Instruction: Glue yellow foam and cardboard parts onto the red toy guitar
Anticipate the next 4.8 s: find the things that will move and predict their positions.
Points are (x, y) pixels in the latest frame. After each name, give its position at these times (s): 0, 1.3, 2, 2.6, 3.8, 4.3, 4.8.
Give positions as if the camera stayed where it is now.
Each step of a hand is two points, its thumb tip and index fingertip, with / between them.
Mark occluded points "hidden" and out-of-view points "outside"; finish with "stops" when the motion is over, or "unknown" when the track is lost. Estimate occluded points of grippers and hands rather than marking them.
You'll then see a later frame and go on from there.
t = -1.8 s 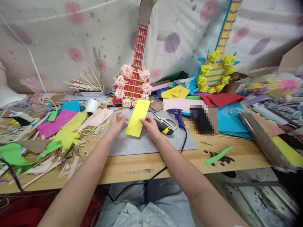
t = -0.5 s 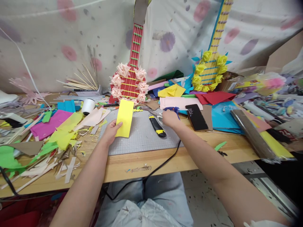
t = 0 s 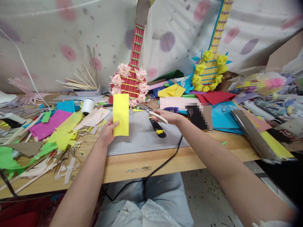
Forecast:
yellow foam strip: (121, 115) (129, 124) (122, 120) (122, 120) (122, 128) (118, 132) (117, 136)
white-handled scissors: (153, 114) (145, 122) (148, 114) (148, 120) (145, 101) (148, 120) (146, 120)
left hand: (121, 122)/(121, 116) (128, 127)/(129, 123) (123, 124)/(123, 119) (122, 123)/(122, 118) (130, 116)/(131, 113) (123, 121)/(125, 120) (122, 124)/(124, 125)
right hand: (150, 120)/(150, 119) (147, 130)/(148, 129) (144, 119)/(147, 119) (146, 126)/(152, 123) (140, 109)/(144, 110) (148, 120)/(148, 128) unknown

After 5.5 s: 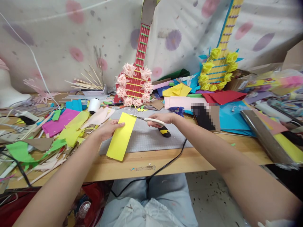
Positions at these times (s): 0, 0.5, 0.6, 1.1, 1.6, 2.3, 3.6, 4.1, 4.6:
yellow foam strip: (121, 137) (121, 138) (122, 138) (123, 138) (125, 140) (124, 140) (136, 133) (122, 116) (117, 113)
white-handled scissors: (147, 119) (147, 120) (147, 120) (147, 121) (145, 120) (145, 119) (142, 120) (156, 104) hidden
left hand: (126, 124)/(128, 125) (126, 125)/(128, 127) (127, 126)/(128, 127) (128, 127)/(130, 128) (131, 128)/(132, 130) (130, 127)/(131, 128) (127, 123)/(129, 121) (115, 120)/(114, 116) (111, 120)/(109, 115)
right hand: (147, 124)/(150, 125) (146, 125)/(150, 126) (146, 125)/(151, 126) (145, 126)/(150, 129) (143, 126)/(148, 127) (142, 124)/(148, 124) (143, 131)/(142, 126) (150, 108)/(153, 110) unknown

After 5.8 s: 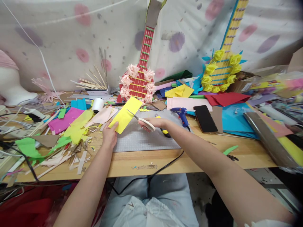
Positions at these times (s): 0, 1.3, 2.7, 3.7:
yellow foam strip: (125, 115) (126, 117) (124, 119) (118, 120)
right hand: (136, 126)/(142, 127) (137, 124)/(144, 127) (134, 122)/(141, 125) (142, 125)/(148, 125)

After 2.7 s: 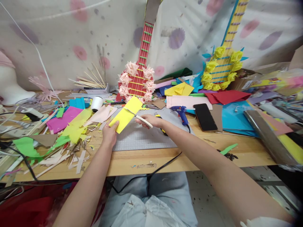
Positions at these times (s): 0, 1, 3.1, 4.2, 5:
yellow foam strip: (123, 118) (116, 119) hidden (83, 116) (83, 116)
small yellow foam piece: hidden (130, 117) (155, 115) (137, 108) (121, 115)
white-handled scissors: (139, 117) (145, 120) (143, 126) (143, 126) (140, 126)
left hand: (120, 121)/(117, 118) (114, 121)/(112, 118) unknown
right hand: (133, 121)/(140, 124) (141, 124)/(148, 123) (162, 114)/(163, 109) (150, 114)/(151, 113) (146, 130)/(146, 124)

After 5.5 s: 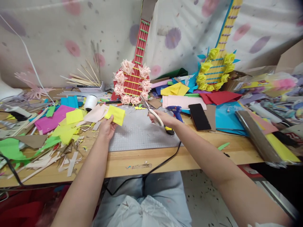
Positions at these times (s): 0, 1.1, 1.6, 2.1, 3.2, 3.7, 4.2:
white-handled scissors: (151, 111) (147, 123) (147, 123) (144, 123) (143, 122) (139, 122) (143, 120)
right hand: (148, 117)/(148, 118) (145, 119)/(147, 134) (145, 117)/(146, 133) (144, 114)/(142, 133) (143, 112)/(141, 133) (136, 113)/(137, 133) (143, 110)/(141, 130)

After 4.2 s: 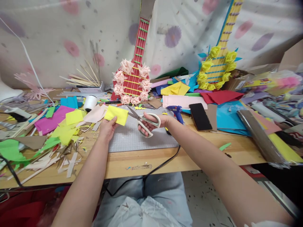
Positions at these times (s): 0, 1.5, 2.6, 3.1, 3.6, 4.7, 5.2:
small yellow foam piece: (116, 115) (122, 115) (122, 114) (115, 116) (115, 116) (115, 127) (111, 126)
left hand: (117, 117)/(115, 112) (120, 116)/(121, 114) (122, 118)/(123, 115) (113, 117)/(111, 111) (114, 116)/(112, 111) (110, 116)/(109, 120) (101, 117)/(108, 114)
right hand: (143, 111)/(141, 130) (146, 110)/(140, 128) (148, 109)/(143, 129) (149, 117)/(149, 134) (151, 113)/(149, 133) (150, 121)/(150, 117) (150, 121)/(150, 118)

